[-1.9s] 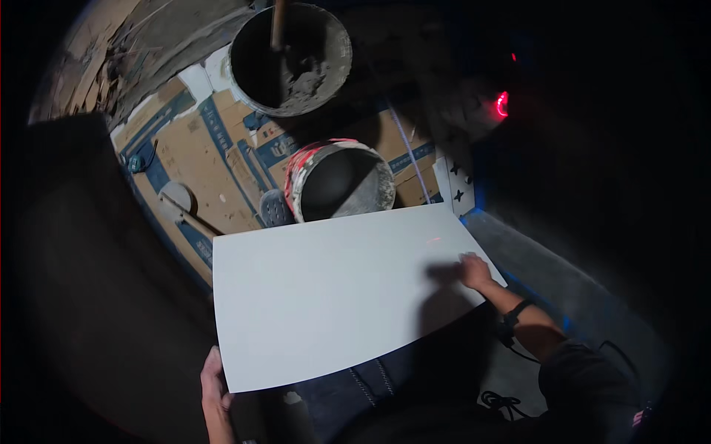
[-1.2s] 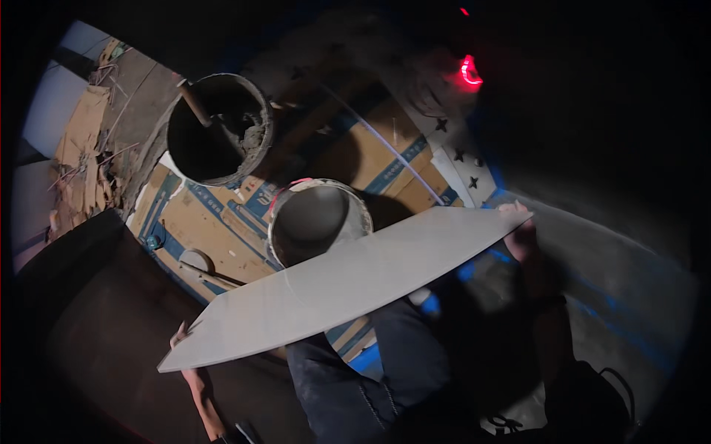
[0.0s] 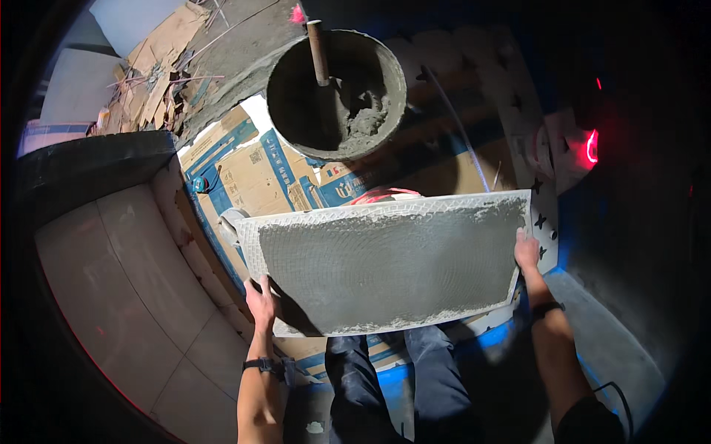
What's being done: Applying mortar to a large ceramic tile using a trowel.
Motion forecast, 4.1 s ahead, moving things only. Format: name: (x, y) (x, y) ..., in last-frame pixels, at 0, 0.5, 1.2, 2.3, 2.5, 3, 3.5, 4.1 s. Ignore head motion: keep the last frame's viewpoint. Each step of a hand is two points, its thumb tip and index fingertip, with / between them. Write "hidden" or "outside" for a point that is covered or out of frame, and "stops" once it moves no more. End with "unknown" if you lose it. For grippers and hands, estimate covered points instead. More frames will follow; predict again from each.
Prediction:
wooden-handled steel trowel: (325, 88) (325, 88) (359, 89) (350, 115) (348, 113) (349, 102) (396, 135) (466, 257)
left hand: (264, 277)/(255, 276) (336, 267)/(312, 253) (400, 231)/(364, 218) (403, 231)/(369, 219) (407, 229)/(373, 216) (397, 231)/(363, 216) (370, 240)/(347, 221) (343, 259)/(306, 242)
right hand: (519, 228)/(524, 237) (359, 93)/(358, 85) (383, 83)/(392, 73) (352, 114)/(367, 106) (350, 114)/(366, 109) (363, 102)/(380, 104) (432, 161)/(438, 153) (472, 271)/(476, 257)

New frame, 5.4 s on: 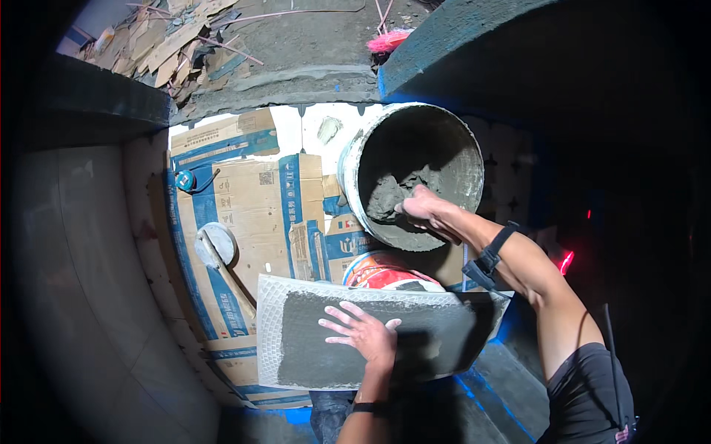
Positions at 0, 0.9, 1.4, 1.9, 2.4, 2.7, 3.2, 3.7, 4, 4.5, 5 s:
wooden-handled steel trowel: (398, 205) (442, 199) (467, 349) (497, 354) (436, 211) (393, 213) (391, 199) (408, 187) (432, 188) (476, 265) (444, 379)
left hand: (399, 319)/(343, 303) (393, 320)/(333, 302) (349, 324)/(330, 297) (388, 322)/(337, 298) (406, 314)/(358, 295) (398, 314)/(354, 293) (398, 313)/(352, 295) (394, 317)/(334, 304) (395, 314)/(337, 301) (386, 312)/(329, 295) (300, 414)/(300, 417)
right hand: (405, 206)/(411, 213) (451, 214)/(454, 220) (476, 361)/(481, 354) (497, 360)/(504, 354) (308, 304)/(313, 300) (283, 347)/(285, 342) (293, 352)/(295, 346) (418, 193)/(424, 198) (442, 201)/(444, 203) (491, 288)/(492, 281) (453, 399)/(460, 395)

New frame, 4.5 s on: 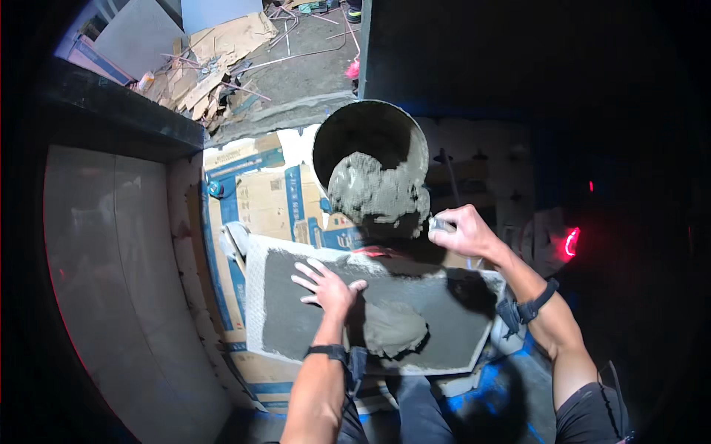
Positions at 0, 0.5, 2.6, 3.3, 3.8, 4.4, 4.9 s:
wooden-handled steel trowel: (418, 213) (415, 353) hidden (373, 432) (379, 390) (414, 365) (403, 342)
left hand: (363, 284)/(309, 261) (283, 390)/(283, 393) outside (217, 433)/(223, 434) (207, 441)/(207, 441) outside outside
right hand: (437, 235)/(444, 232) (428, 381)/(434, 375) (231, 397)/(240, 398) (393, 442)/outside (379, 401)/(373, 413) (418, 383)/(423, 381) (393, 356)/(392, 358)

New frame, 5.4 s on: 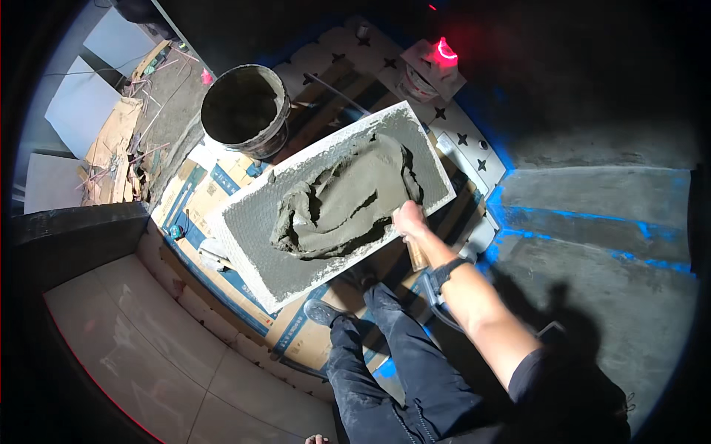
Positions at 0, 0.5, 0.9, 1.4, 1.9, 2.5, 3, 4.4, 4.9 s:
wooden-handled steel trowel: (396, 200) (390, 230) (359, 225) (407, 170) (420, 149) (426, 152) (444, 210) (348, 216) (293, 262)
left hand: (319, 434)/(321, 435) (310, 431)/(312, 432) (317, 428)/(320, 430) (311, 430)/(314, 431) (316, 424)/(320, 428) (310, 417)/(314, 422) (309, 411)/(312, 416) (313, 443)/(317, 443) (333, 440)/(335, 440)
right hand: (398, 214)/(396, 219) (409, 242)/(412, 238) (357, 239)/(358, 249) (421, 181)/(423, 180) (436, 158)/(438, 159) (443, 160)/(445, 161) (455, 222)/(457, 224) (360, 229)/(366, 226) (305, 267)/(314, 263)

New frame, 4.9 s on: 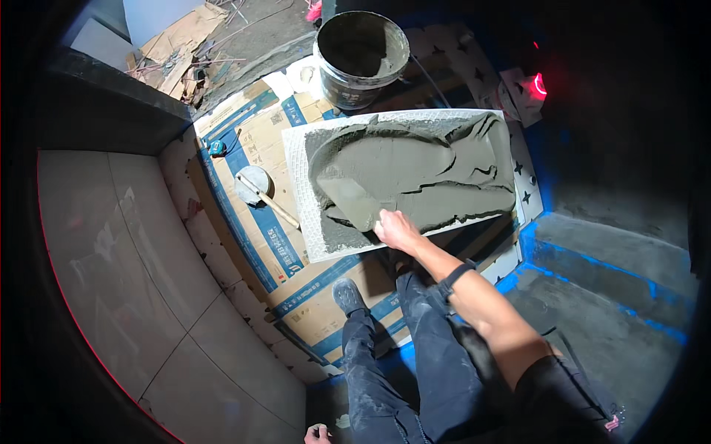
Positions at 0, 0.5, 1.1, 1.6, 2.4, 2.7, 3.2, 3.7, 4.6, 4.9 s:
wooden-handled steel trowel: (366, 213) (363, 255) (353, 188) (402, 170) (418, 200) (365, 246) (442, 235) (418, 249) (410, 253) (439, 257)
left hand: (324, 425)/(325, 425) (323, 426)/(324, 425) (327, 429)/(329, 429) (319, 422)/(321, 422) (329, 406)/(329, 406) (300, 405)/(301, 406) (268, 403)/(268, 403) (255, 397)/(256, 398) (247, 387)/(247, 388) (250, 378)/(250, 381)
right hand: (378, 222)/(386, 222) (371, 267)/(378, 271) (359, 199)/(364, 208) (417, 180)/(419, 181) (421, 216)/(424, 224) (377, 261)/(379, 262) (440, 250)/(441, 255) (423, 263)/(426, 267) (398, 271)/(403, 276) (433, 270)/(436, 275)

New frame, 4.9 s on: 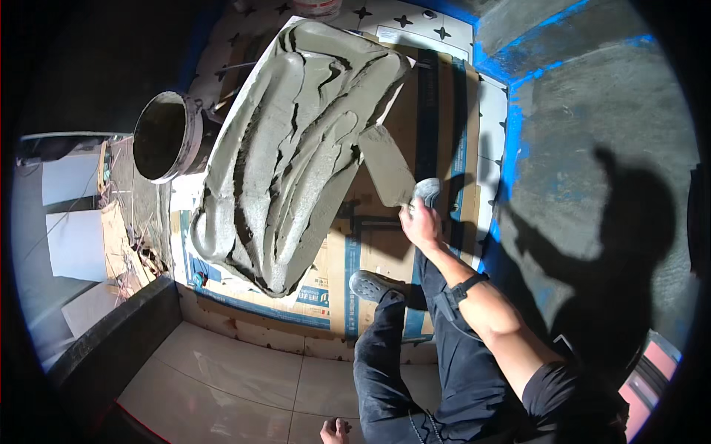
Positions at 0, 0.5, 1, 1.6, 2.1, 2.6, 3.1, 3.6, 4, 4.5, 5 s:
wooden-handled steel trowel: (397, 186) (393, 196) (425, 110) (420, 164) (457, 188) (449, 187) (445, 184) (447, 184) (447, 185) (468, 172) (411, 105)
left hand: (339, 418)/(343, 419) (334, 415)/(337, 417) (337, 404)/(340, 405) (385, 262)/(382, 267) (426, 225)/(416, 224) (426, 223)/(415, 220) (424, 221)/(415, 219) (428, 218)/(424, 218) (419, 213)/(418, 217) (401, 213)/(401, 215) (316, 207)/(296, 188)
right hand: (403, 204)/(412, 204) (398, 215)/(406, 216) (442, 127)/(446, 125) (433, 176)/(439, 177) (472, 196)/(479, 192) (468, 186)/(471, 184) (464, 178)/(467, 177) (463, 178)/(464, 176) (465, 180)/(465, 177) (489, 174)/(493, 171) (421, 139)/(432, 131)

